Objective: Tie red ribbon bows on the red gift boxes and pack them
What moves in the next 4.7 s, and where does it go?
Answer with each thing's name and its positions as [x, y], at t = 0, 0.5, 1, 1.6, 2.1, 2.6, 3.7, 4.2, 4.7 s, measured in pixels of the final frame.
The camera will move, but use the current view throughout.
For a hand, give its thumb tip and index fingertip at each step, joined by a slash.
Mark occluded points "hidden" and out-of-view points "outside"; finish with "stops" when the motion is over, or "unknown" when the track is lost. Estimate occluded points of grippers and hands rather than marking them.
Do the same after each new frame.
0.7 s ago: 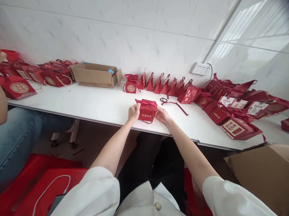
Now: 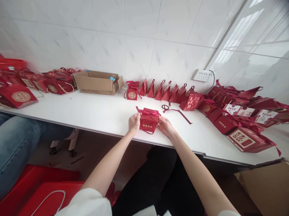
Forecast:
left hand: [139, 112]/[136, 120] [139, 113]/[137, 121] [143, 115]/[139, 124] [143, 115]/[138, 124] [141, 115]/[139, 123] [140, 114]/[137, 121] [141, 112]/[139, 121] [143, 114]/[139, 122] [146, 110]/[142, 115]

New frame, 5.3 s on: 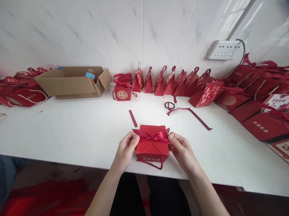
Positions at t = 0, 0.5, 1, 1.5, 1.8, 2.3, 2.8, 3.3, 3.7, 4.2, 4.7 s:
red gift box with satin bow and gold lettering: [153, 143] [155, 144] [154, 148] [155, 147] [154, 147] [156, 146] [157, 144] [158, 144] [158, 145] stops
left hand: [138, 135]/[136, 144] [137, 138]/[139, 144] [136, 140]/[134, 149] [132, 136]/[136, 146] [133, 136]/[135, 147] [143, 136]/[138, 146] [142, 137]/[136, 149] [141, 138]/[136, 152] [141, 138]/[136, 153] [142, 138]/[135, 153] [143, 139]/[138, 151]
right hand: [169, 134]/[171, 146] [169, 132]/[175, 144] [169, 135]/[167, 138] [170, 136]/[172, 143] [170, 136]/[172, 145] [171, 137]/[173, 148] [172, 139]/[176, 151] [173, 138]/[179, 149] [175, 138]/[181, 149] [175, 138]/[182, 149] [172, 137]/[178, 146]

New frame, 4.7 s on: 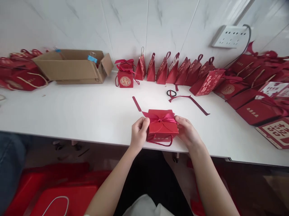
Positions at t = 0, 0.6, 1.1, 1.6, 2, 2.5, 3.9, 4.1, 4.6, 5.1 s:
red gift box with satin bow and gold lettering: [162, 125] [161, 131] [162, 130] [160, 127] [160, 119] [165, 119] [157, 113] stops
left hand: [148, 118]/[143, 130] [148, 118]/[143, 129] [147, 119]/[143, 130] [147, 118]/[144, 126] [156, 102]/[149, 108] [162, 104]/[157, 107] [161, 105]/[162, 96] stops
right hand: [175, 118]/[179, 126] [174, 118]/[169, 120] [173, 119]/[170, 122] [173, 116]/[171, 121] [186, 96]/[184, 108] [159, 99]/[157, 100] [175, 109]/[175, 111] [177, 110]/[177, 111] [169, 133]/[159, 135] [155, 127]/[158, 135]

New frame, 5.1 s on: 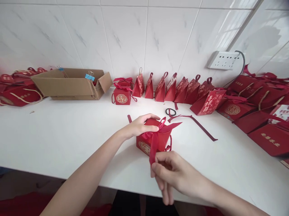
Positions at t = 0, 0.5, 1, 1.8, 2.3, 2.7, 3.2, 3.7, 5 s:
red gift box with satin bow and gold lettering: [154, 139] [154, 138] [155, 141] [157, 158] [154, 158] [154, 156] [154, 155] [154, 154] [144, 146]
left hand: [159, 128]/[161, 119] [160, 129]/[161, 119] [160, 133]/[164, 121] [146, 141]/[138, 152] [139, 143]/[135, 157] [137, 142]/[136, 152] [138, 143]/[138, 152] [141, 145]/[139, 149] [125, 143]/[120, 137]
right hand: [149, 163]/[153, 175] [182, 166]/[187, 173] [189, 135]/[189, 142] [165, 139]/[175, 145] [165, 145]/[178, 149] [166, 143]/[177, 148] [166, 143]/[178, 148] [169, 172]/[160, 124] [156, 158]/[155, 127]

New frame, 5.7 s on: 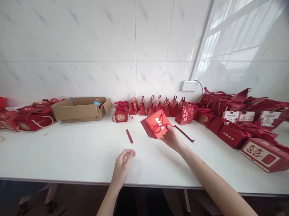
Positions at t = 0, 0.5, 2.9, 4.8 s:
red gift box with satin bow and gold lettering: [156, 125] [158, 147] hidden hidden
left hand: [132, 151]/[135, 155] [128, 145]/[134, 147] outside unknown
right hand: [166, 126]/[159, 123] [165, 159]/[165, 138] unknown

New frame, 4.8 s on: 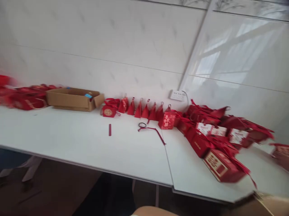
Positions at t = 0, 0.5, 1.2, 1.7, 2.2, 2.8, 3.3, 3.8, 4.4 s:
red gift box with bow and round gold emblem: [109, 110] [109, 110] [109, 110] [109, 110] [109, 112] [99, 106] [80, 106] [76, 129] [96, 139]

